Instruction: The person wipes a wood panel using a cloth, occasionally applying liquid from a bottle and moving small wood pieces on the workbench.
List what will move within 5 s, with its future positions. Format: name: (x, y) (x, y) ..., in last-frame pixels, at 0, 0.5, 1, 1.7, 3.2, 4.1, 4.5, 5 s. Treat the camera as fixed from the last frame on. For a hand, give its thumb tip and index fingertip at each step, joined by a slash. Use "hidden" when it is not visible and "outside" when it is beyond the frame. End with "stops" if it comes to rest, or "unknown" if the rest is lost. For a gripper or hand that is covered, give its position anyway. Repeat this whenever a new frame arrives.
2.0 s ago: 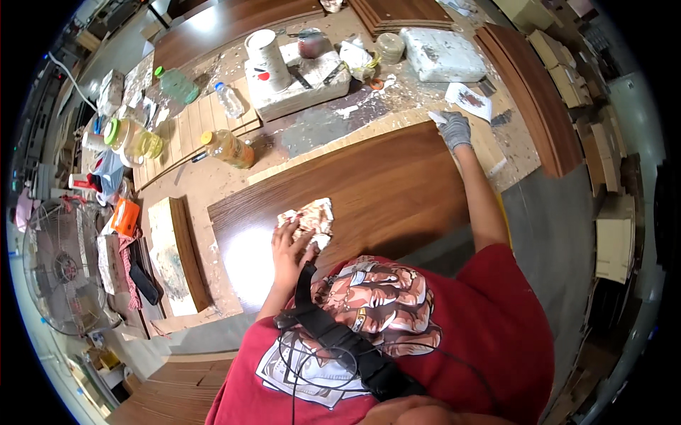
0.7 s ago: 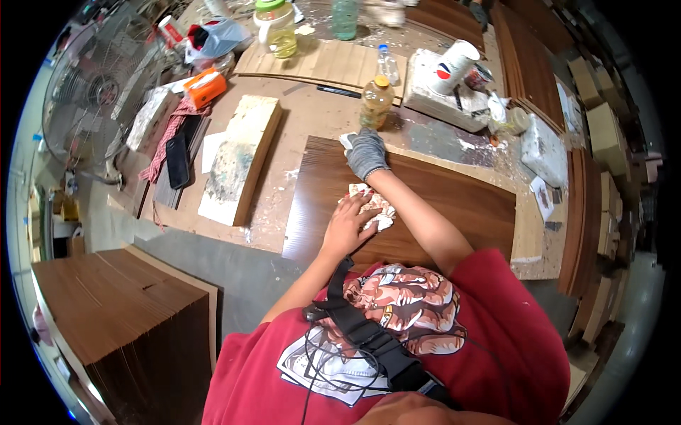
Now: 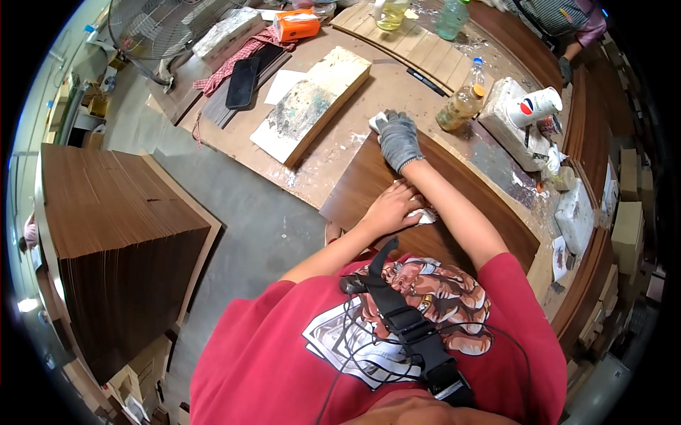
stained white cloth: (420, 212) (426, 197) (410, 177) (430, 157) (501, 302) (530, 245) (516, 271) (512, 271)
small gray sanding block: (378, 121) (329, 197) (462, 155) (499, 159) stops
left hand: (419, 217)/(424, 203) (418, 214)/(425, 203) (403, 197)/(408, 183) (406, 158)/(415, 137) (414, 168)/(415, 146) (437, 209)/(447, 190) (433, 206)/(444, 186) (433, 261)/(463, 266)
right hand: (382, 132)/(380, 125) (338, 211)/(331, 199) (454, 162)/(462, 151) (411, 166)/(421, 145) (502, 304)/(510, 296) (529, 241)/(531, 238) (519, 269)/(520, 267) (515, 268)/(518, 263)

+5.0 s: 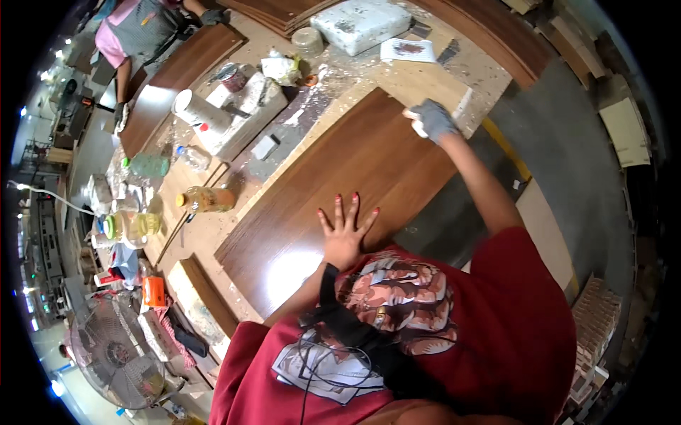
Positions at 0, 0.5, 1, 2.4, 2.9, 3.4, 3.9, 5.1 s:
stained white cloth: (418, 122) (468, 152) (486, 178) (448, 151) (432, 128) (394, 127) (396, 121) (273, 296)
left hand: (363, 237)/(374, 209) (380, 249)/(379, 208) (381, 250)/(377, 208) (361, 240)/(380, 211) (359, 238)/(378, 211) (359, 239)/(376, 213) (345, 254)/(327, 231) (287, 325)/(302, 321)
right hand: (414, 118)/(410, 112) (466, 148)/(462, 143) (490, 170)/(487, 157) (444, 146)/(446, 138) (428, 122)/(429, 120) (385, 130)/(383, 127) (376, 130)/(370, 113) (284, 307)/(269, 307)

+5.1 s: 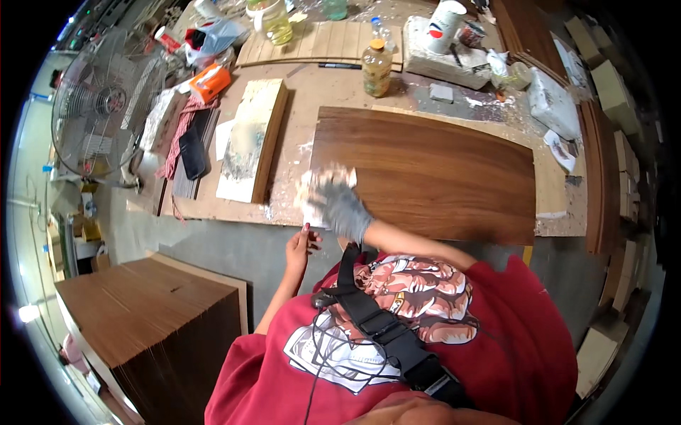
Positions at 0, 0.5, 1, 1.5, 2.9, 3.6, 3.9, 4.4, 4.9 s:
dark brown wood panel: (428, 175) (428, 175) (428, 175) (428, 175) (459, 142) (459, 157) (439, 177) (433, 180) (433, 180)
stained white cloth: (323, 192) (490, 154) (542, 185) (516, 187) (596, 163) (602, 177) (563, 164) (541, 163) (546, 151)
left hand: (304, 226)/(316, 236) (311, 169)/(319, 183) (353, 115)/(340, 104) (321, 111)/(300, 115) (282, 43)/(293, 42) (259, 89)/(276, 87) (304, 95)/(312, 97) (323, 111)/(316, 105) (360, 145)/(352, 128)
right hand: (322, 210)/(308, 197) (474, 146)/(474, 143) (533, 169)/(536, 167) (499, 182)/(504, 169) (592, 156)/(587, 158) (604, 173)/(596, 170) (563, 158)/(565, 168) (537, 158)/(540, 166) (464, 110)/(464, 90)

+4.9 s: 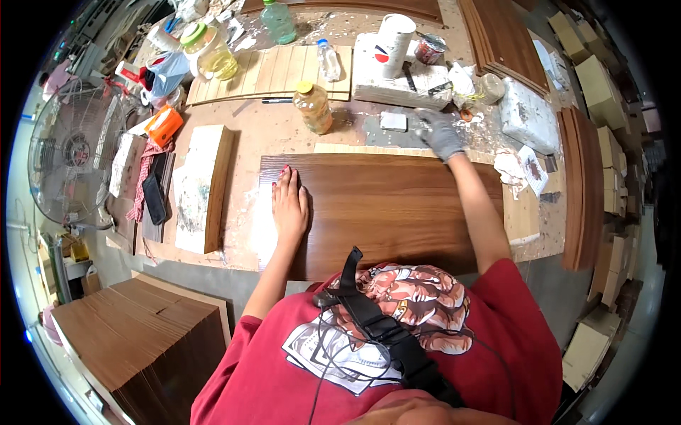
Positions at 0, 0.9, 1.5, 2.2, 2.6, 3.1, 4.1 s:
small gray sanding block: (394, 121) (268, 154) (365, 153) (409, 149) (489, 162) (509, 167) (409, 127)
left hand: (301, 189)/(293, 171) (297, 190)/(282, 180) (298, 187)/(281, 172) (296, 186)/(279, 170) (291, 189)/(275, 173) (298, 186)/(281, 169) (291, 191)/(273, 174)
right hand: (418, 133)/(417, 110) (271, 166)/(277, 150) (358, 161)/(364, 149) (408, 159)/(415, 151) (483, 166)/(491, 158) (506, 164)/(509, 161) (496, 154)/(497, 149)

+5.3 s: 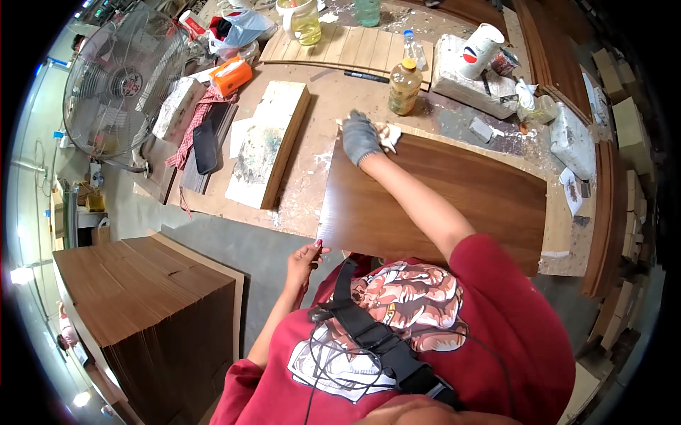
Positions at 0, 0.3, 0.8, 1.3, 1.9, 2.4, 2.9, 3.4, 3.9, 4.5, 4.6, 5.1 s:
stained white cloth: (378, 135) (348, 174) (338, 233) (449, 252) (506, 270) (531, 242) (553, 208) (498, 213) (486, 209) (492, 197) (497, 200) (494, 209)
yellow-capped bottle of amber liquid: (404, 87) (404, 87) (404, 87) (404, 87) (404, 87) (404, 87) (408, 83) (422, 157) (439, 181) (452, 203) (462, 204) (459, 212)
left hand: (315, 243)/(323, 248) (317, 244)/(324, 248) (303, 246)/(312, 250) (353, 193)/(361, 202) (370, 194)/(373, 177) (372, 106)/(347, 79) (402, 89)/(389, 69) (404, 170)/(405, 138) (429, 201)/(424, 160) (432, 223)/(431, 183) (435, 223)/(433, 182) (430, 225)/(428, 189)
right hand: (350, 129)/(350, 123) (332, 180)/(326, 173) (333, 246)/(318, 237) (428, 250)/(428, 234) (487, 258)/(488, 252) (510, 220)/(512, 211) (531, 195)/(537, 190) (473, 208)/(466, 198) (475, 209)/(475, 191) (457, 177)/(452, 170) (459, 177)/(451, 170) (467, 181)/(464, 181)

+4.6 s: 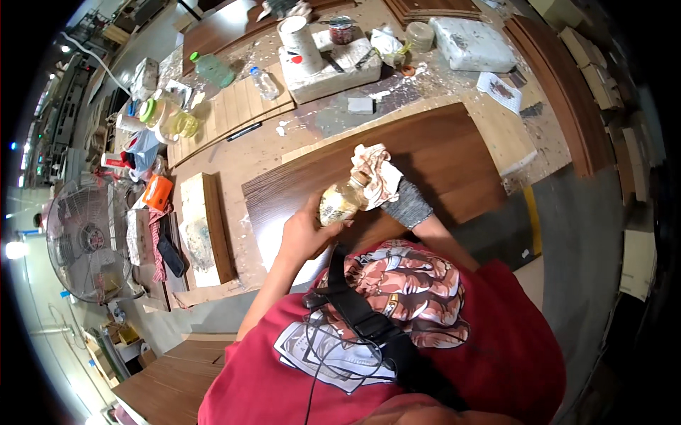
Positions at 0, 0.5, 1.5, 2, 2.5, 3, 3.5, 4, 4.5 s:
stained white cloth: (376, 174) (369, 188) (359, 163) (376, 144) (459, 117) (407, 131) (366, 142) (261, 189) (271, 231)
yellow-capped bottle of amber liquid: (340, 202) (341, 211) (322, 172) (270, 121) (276, 123) stops
left hand: (339, 227)/(322, 193) (337, 231)/(321, 202) (317, 189)/(303, 158) (277, 130)/(251, 119) (301, 234)/(305, 237) (306, 233)/(309, 235) (311, 230)/(316, 240) (315, 232)/(319, 239) (345, 250)/(337, 255)
right hand: (355, 166)/(346, 164) (363, 165)/(358, 168) (374, 155)/(362, 143) (367, 149)/(358, 136) (438, 111)/(440, 104) (391, 137)/(382, 124) (355, 156)/(340, 143) (266, 203)/(250, 203) (288, 236)/(268, 249)

